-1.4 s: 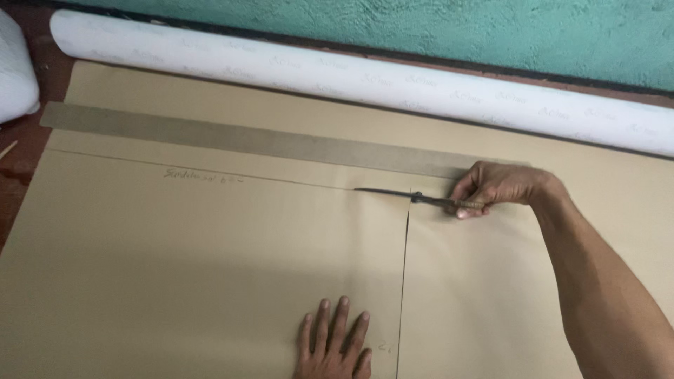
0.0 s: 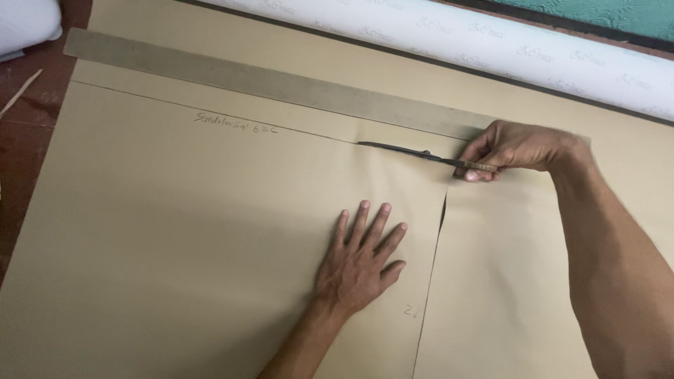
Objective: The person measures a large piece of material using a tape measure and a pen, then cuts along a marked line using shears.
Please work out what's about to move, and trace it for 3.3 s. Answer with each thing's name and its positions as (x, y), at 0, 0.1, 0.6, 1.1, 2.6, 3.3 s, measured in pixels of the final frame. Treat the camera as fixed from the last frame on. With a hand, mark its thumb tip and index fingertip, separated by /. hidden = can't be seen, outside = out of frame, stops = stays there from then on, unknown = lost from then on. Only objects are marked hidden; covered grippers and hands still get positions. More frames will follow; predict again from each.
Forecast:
dark metal shears with wrapped handles: (428, 156) (423, 155) (386, 150) (361, 143) (270, 127) (233, 118)
left hand: (404, 267)/(403, 225) (403, 266)/(402, 224) (399, 267)/(398, 225) (397, 267)/(396, 225) (384, 268)/(383, 228) (382, 271)/(380, 228)
right hand: (469, 180)/(463, 175) (463, 178)/(457, 173) (424, 172)/(423, 169) (397, 165)/(400, 163) (301, 147)/(310, 146) (262, 138)/(272, 137)

